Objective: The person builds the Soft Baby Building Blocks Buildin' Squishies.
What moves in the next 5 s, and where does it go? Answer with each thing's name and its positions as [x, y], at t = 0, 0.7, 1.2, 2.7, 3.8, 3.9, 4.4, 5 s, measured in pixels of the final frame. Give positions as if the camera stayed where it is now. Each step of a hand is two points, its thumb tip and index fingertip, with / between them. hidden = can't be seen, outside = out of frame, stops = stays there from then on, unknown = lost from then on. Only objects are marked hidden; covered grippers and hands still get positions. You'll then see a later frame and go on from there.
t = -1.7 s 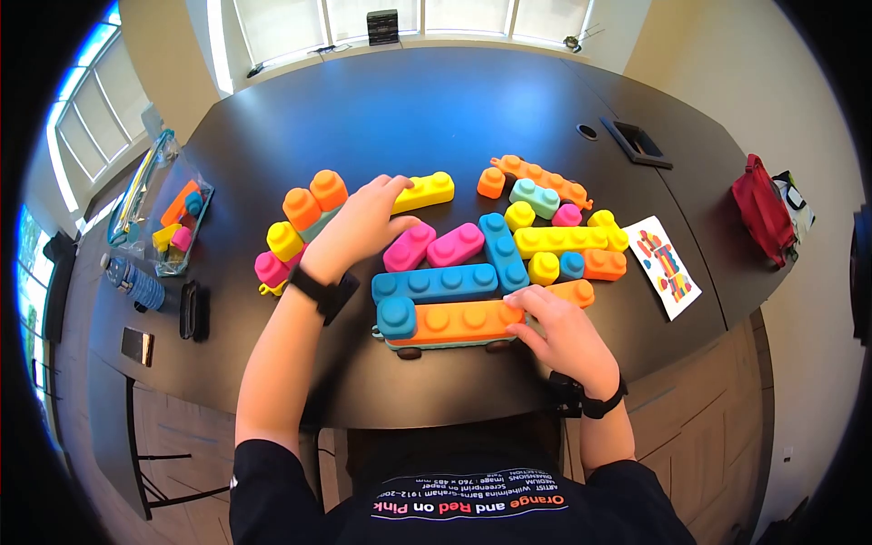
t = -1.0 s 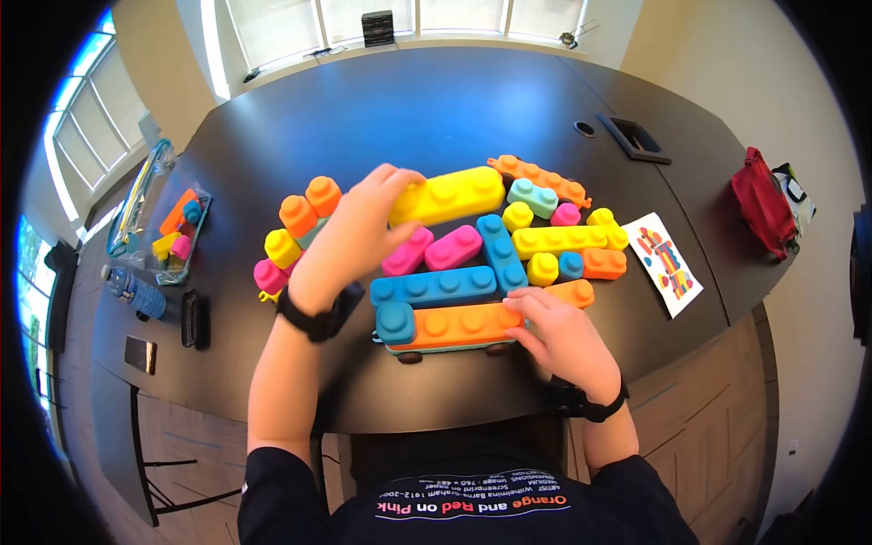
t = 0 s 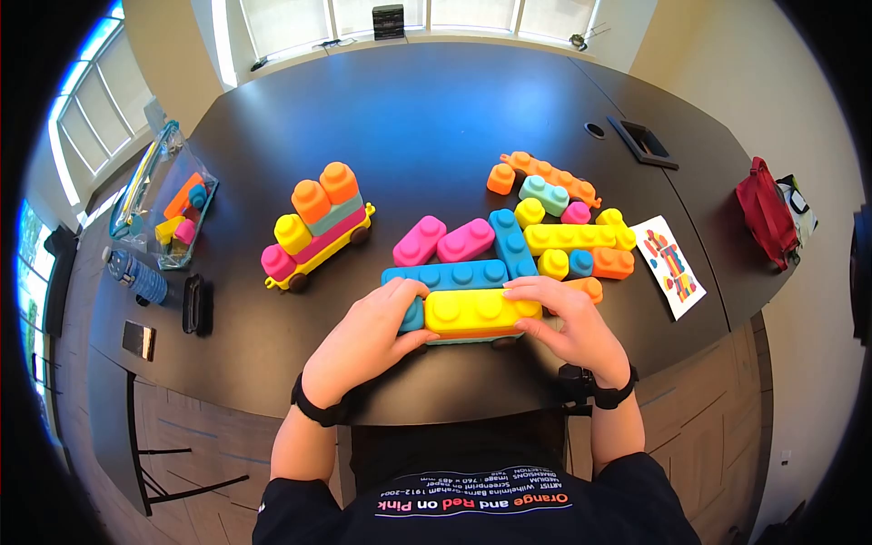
yellow three-stud block: [482, 311] [486, 308] [473, 329] stops
pink two-stud block: [418, 241] [418, 241] [421, 240] [420, 301] stops
pink two-stud block: [465, 241] [465, 241] [465, 241] [465, 241] [466, 236] [479, 219] [503, 289] [501, 297]
left hand: [430, 335]/[424, 290] [442, 329]/[433, 286] [415, 243]/[404, 216] [411, 323]/[421, 277] [410, 310]/[404, 274] stops
right hand: [518, 321]/[510, 290] [524, 315]/[517, 277] [519, 315]/[511, 280] [513, 317]/[507, 280] [489, 232]/[487, 216] [496, 227]/[501, 209] [522, 292]/[522, 269] [511, 310]/[504, 269]

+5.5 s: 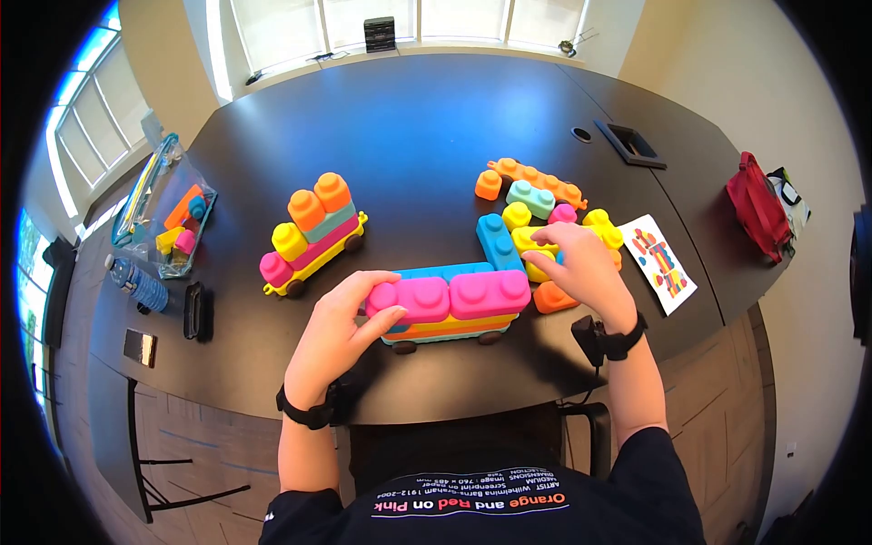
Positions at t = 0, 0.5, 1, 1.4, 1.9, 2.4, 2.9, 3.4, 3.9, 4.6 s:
blue three-stud block: [499, 245] [498, 243] [499, 229] [475, 241] [471, 244] stops
long blue four-stud block: [437, 270] [437, 270] [437, 270] [437, 270] [443, 226] [456, 278] [457, 286] stops
left hand: [398, 306]/[392, 274] [399, 317]/[385, 268] [403, 323]/[386, 280] [399, 323]/[382, 281] [399, 321]/[380, 279] [410, 323]/[368, 231] [398, 319]/[369, 240] [393, 319]/[389, 257] [400, 326]/[395, 263] [476, 197]/[493, 173]
right hand: [529, 254]/[537, 235] [528, 262]/[525, 255] [523, 234]/[532, 220] [489, 273]/[471, 251] [500, 233]/[497, 214] [530, 270]/[526, 245] [515, 289]/[506, 256] [506, 290]/[496, 259] [521, 296]/[520, 249] [519, 301]/[520, 254]

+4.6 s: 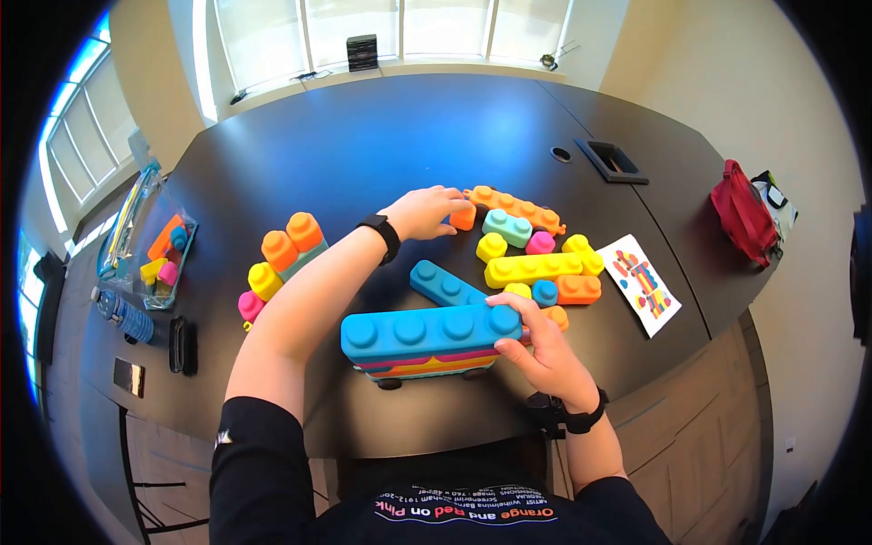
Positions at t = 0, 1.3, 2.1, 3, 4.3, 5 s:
yellow three-stud block: [439, 365] [439, 365] [439, 365] [439, 365] [428, 224] [419, 228]
pink two-stud block: [394, 362] [394, 362] [394, 362] [394, 362] [385, 212] [378, 219]
pink two-stud block: [466, 356] [466, 356] [466, 356] [466, 356] [448, 208] [439, 213]
long blue four-stud block: [431, 331] [431, 331] [431, 331] [431, 331] [422, 185] [412, 191]
orange single-stud block: [462, 215] [355, 326] [353, 326] [355, 327] [367, 165] [361, 177]
mint wagon with orange and blue blocks: [429, 373] [429, 373] [429, 373] [429, 373] [412, 243] [406, 246]
yellow wagon with stepped blocks: [285, 266] [285, 266] [285, 266] [285, 266] [285, 266] [311, 262]
left hand: [451, 228]/[468, 203] [348, 332]/[356, 295] [375, 346]/[357, 294] [376, 358]/[346, 281] [323, 212]/[305, 180] [321, 233]/[309, 205]
right hand: [490, 343]/[490, 295] [488, 336]/[484, 294] [606, 297]/[598, 291] [751, 299]/[744, 301] [466, 207]/[466, 172] [454, 210]/[456, 178]

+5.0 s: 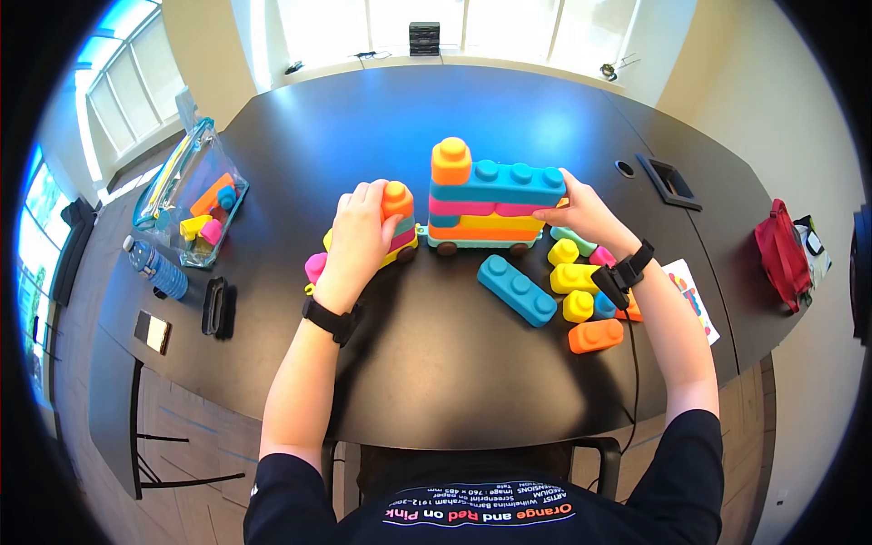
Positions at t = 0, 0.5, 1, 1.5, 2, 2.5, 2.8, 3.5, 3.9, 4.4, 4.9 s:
orange wheeled wagon base: [593, 228] [593, 228] [593, 228] [591, 219] [667, 227] [501, 364] [500, 361] [505, 358] stops
left hand: [395, 211]/[386, 181] [407, 217]/[398, 184] [390, 231]/[375, 204] [410, 287]/[398, 267] [408, 301]/[401, 285] [457, 375]/[462, 323] [449, 372]/[455, 337] stops
right hand: [534, 210]/[538, 178] [538, 215]/[544, 181] [602, 212]/[610, 202] [597, 237]/[603, 219] [649, 276]/[653, 249] [527, 371]/[532, 338] [526, 366]/[531, 338] [548, 355]/[556, 340] [548, 356]/[556, 341] [551, 357]/[560, 344] [565, 339]/[572, 326]

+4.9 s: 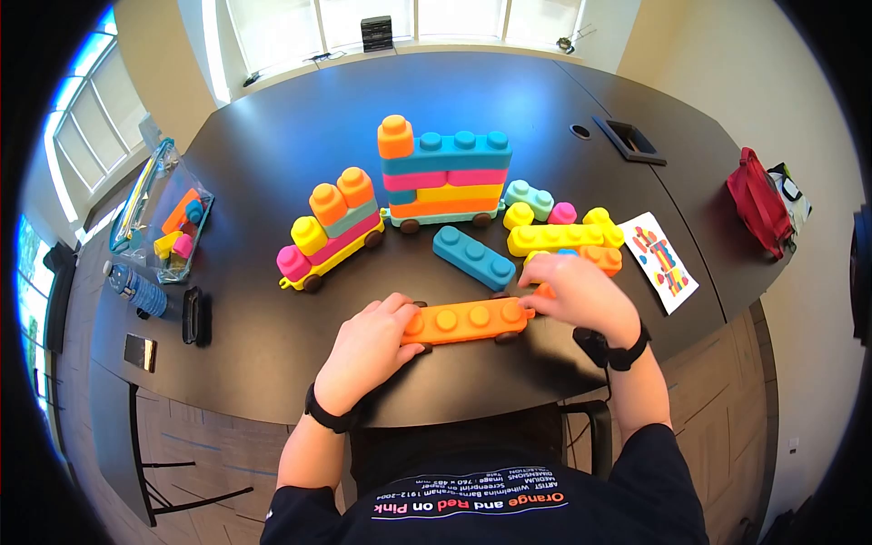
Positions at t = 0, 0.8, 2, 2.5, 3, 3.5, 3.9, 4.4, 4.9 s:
blue three-stud block: [473, 258] [444, 288] [449, 313] stops
yellow single-stud block: [535, 258] [535, 258] [535, 258] [536, 263] [514, 307] stops
orange two-stud block: [548, 292] [548, 292] [548, 292] [548, 292] [548, 292] [548, 292] [548, 292] [553, 291] [540, 258]
left hand: [415, 346]/[412, 313] [406, 313]/[390, 246] [425, 329]/[419, 304] [425, 329]/[419, 302] [423, 327]/[417, 302] [423, 329]/[416, 302] [423, 328]/[414, 302] [424, 329]/[417, 303] [411, 339]/[399, 303]
right hand: [525, 299]/[531, 284] [493, 293]/[492, 271] [535, 253]/[532, 226] [545, 264]/[551, 244] [520, 316]/[529, 294] [520, 314]/[526, 293] [527, 316]/[528, 290] [574, 295]/[577, 271] [571, 264]/[574, 244]

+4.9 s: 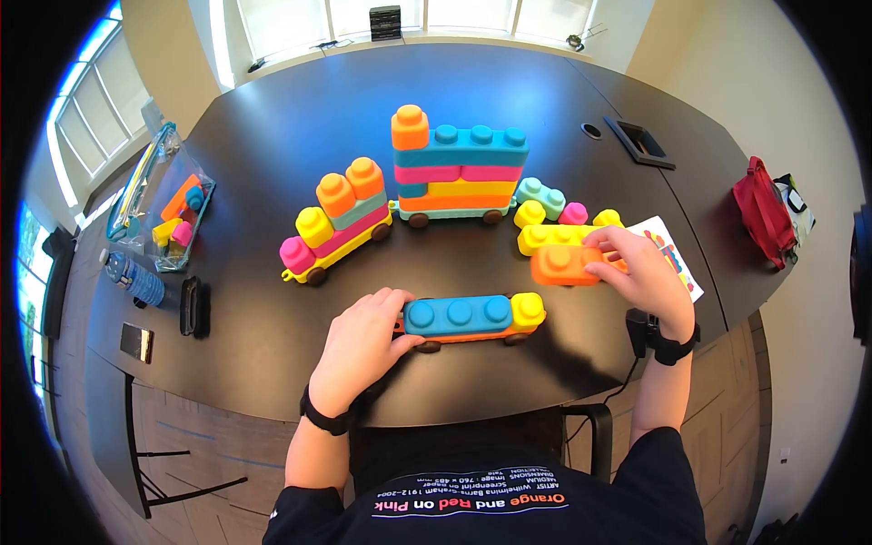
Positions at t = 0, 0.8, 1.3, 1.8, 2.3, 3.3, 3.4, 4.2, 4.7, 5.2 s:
orange two-stud block: [567, 266] [444, 310] [440, 312] [438, 310] [438, 310] [445, 308] [446, 309] [443, 314] stops
orange two-stud block: [611, 264] [611, 264] [611, 264] [602, 262] [623, 252] [522, 304] [521, 304] [520, 311] [513, 311] [513, 311]
yellow two-stud block: [609, 221] [609, 221] [609, 221] [609, 221] [609, 221] [609, 221] [609, 221] [609, 221] [619, 231] [462, 287]
left hand: [419, 338]/[408, 300] [416, 339]/[402, 300] [427, 337]/[408, 295] [433, 328]/[419, 287] [433, 327]/[419, 287] [441, 327]/[426, 289] [440, 326]/[425, 288] [432, 323]/[421, 285] [434, 326]/[420, 288] [408, 298]/[395, 229]
right hand: [585, 267]/[589, 247] [462, 312]/[460, 282] [454, 316]/[456, 288] [583, 251]/[593, 227] [635, 250]/[645, 242] [521, 316]/[517, 280] [521, 313]/[517, 280] [531, 310]/[520, 275] [623, 229]/[635, 226] [495, 288]/[492, 258]

